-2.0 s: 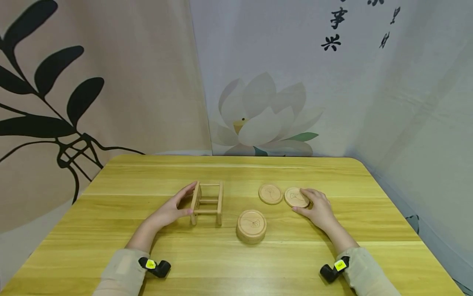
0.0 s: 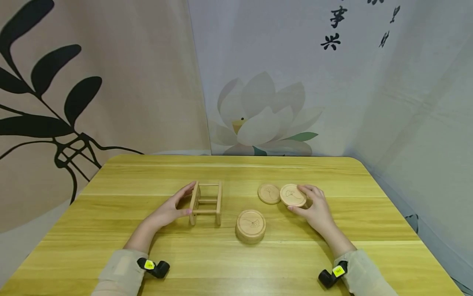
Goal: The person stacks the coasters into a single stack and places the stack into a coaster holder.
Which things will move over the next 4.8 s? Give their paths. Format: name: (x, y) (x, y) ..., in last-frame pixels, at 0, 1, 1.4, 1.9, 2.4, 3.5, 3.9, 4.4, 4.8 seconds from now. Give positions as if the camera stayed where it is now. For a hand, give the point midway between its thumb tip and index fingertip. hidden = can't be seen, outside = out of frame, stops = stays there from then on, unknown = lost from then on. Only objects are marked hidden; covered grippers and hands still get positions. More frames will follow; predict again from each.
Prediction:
pale round wooden coaster: (293, 196) (279, 203) (273, 206) (265, 210) (260, 215) (252, 220) stops
right hand: (288, 196) (275, 204) (269, 207) (261, 212) (256, 215) (248, 222) (247, 222) (253, 216) (263, 204)

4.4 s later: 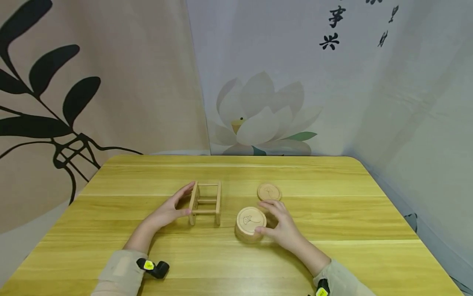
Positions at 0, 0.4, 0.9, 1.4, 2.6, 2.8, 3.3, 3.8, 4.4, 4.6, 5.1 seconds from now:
right hand: (252, 216) (262, 204) (270, 195) (268, 192) (266, 194) (266, 194) (267, 193) (267, 191) (266, 193) (266, 194) (264, 199)

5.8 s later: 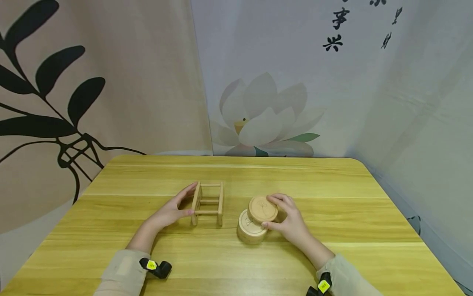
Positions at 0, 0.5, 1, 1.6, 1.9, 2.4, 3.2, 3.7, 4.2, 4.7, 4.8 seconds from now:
tan round wooden coaster: (262, 209) (259, 213) (257, 217) stops
right hand: (260, 210) (256, 215) (253, 218) (252, 220) (251, 221) (251, 222) (252, 222) (254, 220) (258, 221) stops

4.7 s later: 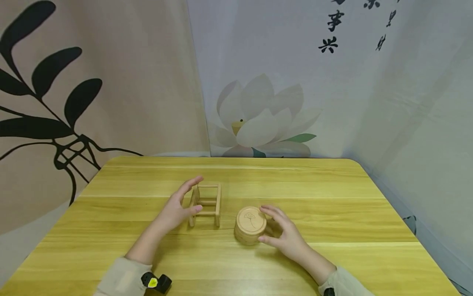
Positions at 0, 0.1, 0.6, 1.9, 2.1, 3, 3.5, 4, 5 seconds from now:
left hand: (198, 191) (202, 192) (218, 203) (243, 221) (244, 221) (247, 217) stops

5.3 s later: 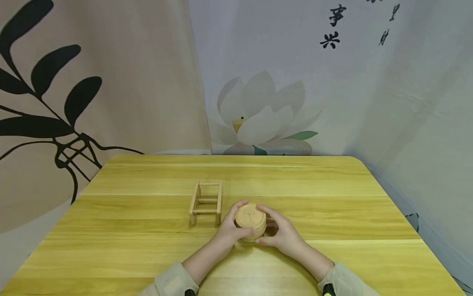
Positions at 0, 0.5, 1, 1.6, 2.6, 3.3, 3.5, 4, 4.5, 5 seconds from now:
stack of round wooden coasters: (251, 221) (250, 219) (250, 217) (253, 214) stops
left hand: (248, 215) (245, 212) (244, 208) (244, 205) (250, 208) stops
right hand: (252, 224) (254, 220) (252, 215) (249, 211) (251, 212) (249, 216) stops

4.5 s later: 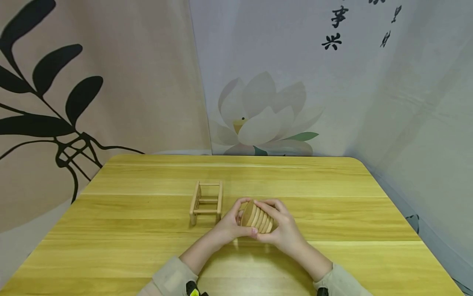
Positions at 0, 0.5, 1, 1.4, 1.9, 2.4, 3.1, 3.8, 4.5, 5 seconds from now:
stack of round wooden coasters: (257, 217) (256, 216) (255, 213) (255, 213) (253, 211) (252, 208) (243, 204) (234, 198) (226, 194) (218, 190)
left hand: (251, 214) (251, 211) (251, 207) (249, 207) (248, 206) (246, 203) (238, 200) (227, 194) (219, 190) (214, 186)
right hand: (249, 219) (247, 216) (246, 215) (245, 214) (242, 213) (240, 210) (231, 208) (219, 202) (211, 197) (206, 193)

